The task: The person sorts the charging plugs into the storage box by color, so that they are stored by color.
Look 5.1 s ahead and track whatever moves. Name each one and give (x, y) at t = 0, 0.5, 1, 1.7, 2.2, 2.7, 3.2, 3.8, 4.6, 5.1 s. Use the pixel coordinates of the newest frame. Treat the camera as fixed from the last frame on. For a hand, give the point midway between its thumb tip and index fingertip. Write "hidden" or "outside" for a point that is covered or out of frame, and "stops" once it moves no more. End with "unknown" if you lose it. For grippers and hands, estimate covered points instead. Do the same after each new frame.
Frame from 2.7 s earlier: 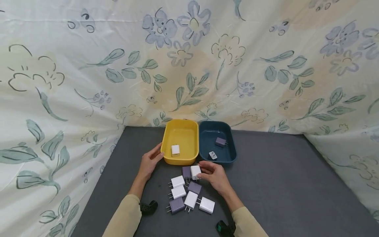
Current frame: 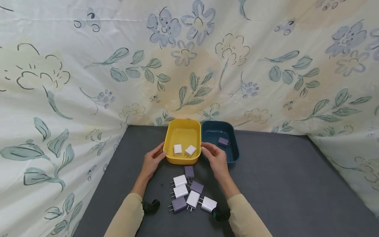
purple charging plug: (197, 188) (197, 188) (197, 188) (197, 188) (197, 188) (196, 187) (197, 184) (198, 184) (197, 178) (192, 169)
right hand: (203, 146) (201, 158) (204, 163) (202, 174) (199, 181) (197, 185) (200, 182) (201, 183) (201, 175) (197, 167)

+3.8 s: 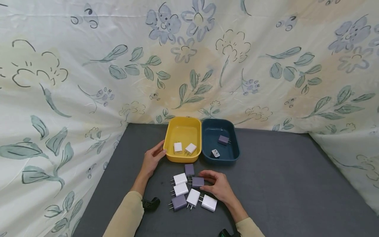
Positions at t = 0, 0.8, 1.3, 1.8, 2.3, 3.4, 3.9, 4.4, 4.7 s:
purple charging plug: (198, 182) (197, 176) (192, 167) (193, 158) (198, 153) (210, 150) (212, 146) stops
right hand: (201, 181) (201, 174) (197, 165) (198, 157) (204, 151) (221, 144) (222, 147) (219, 151) (216, 154)

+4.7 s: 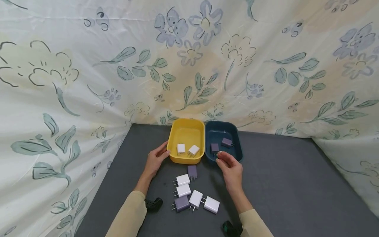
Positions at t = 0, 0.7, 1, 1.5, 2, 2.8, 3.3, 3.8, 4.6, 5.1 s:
white charging plug: (211, 205) (211, 205) (211, 205) (211, 205) (211, 204) (214, 197) (217, 191) (216, 189) (207, 174) (200, 165)
right hand: (219, 157) (211, 178) (208, 186) (209, 194) (209, 199) (215, 198) (222, 191) (221, 189) (212, 173) (206, 165)

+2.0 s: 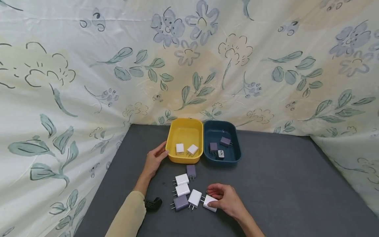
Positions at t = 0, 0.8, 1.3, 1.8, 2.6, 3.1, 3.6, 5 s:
white charging plug: (210, 203) (213, 196) (216, 190) (215, 188) (205, 173) (199, 164) (197, 158) (188, 154)
right hand: (208, 198) (214, 197) (221, 190) (220, 188) (210, 172) (205, 164) (203, 157) (203, 153)

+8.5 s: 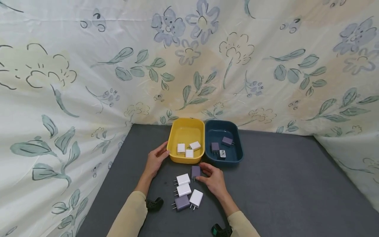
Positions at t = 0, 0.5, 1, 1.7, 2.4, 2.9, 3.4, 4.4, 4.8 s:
purple charging plug: (196, 171) (197, 171) (198, 167) (205, 158) (219, 151) (227, 149) (229, 149) stops
right hand: (199, 171) (199, 170) (202, 166) (209, 157) (223, 151) (232, 148) (237, 143) (237, 151) (232, 155)

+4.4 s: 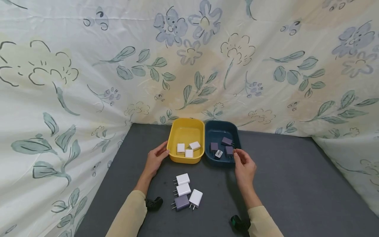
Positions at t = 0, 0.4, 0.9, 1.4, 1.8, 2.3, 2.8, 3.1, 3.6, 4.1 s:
right hand: (237, 151) (232, 155) (224, 160) (213, 167) (206, 173) (200, 181) (196, 187) (196, 191) (194, 194) (196, 191)

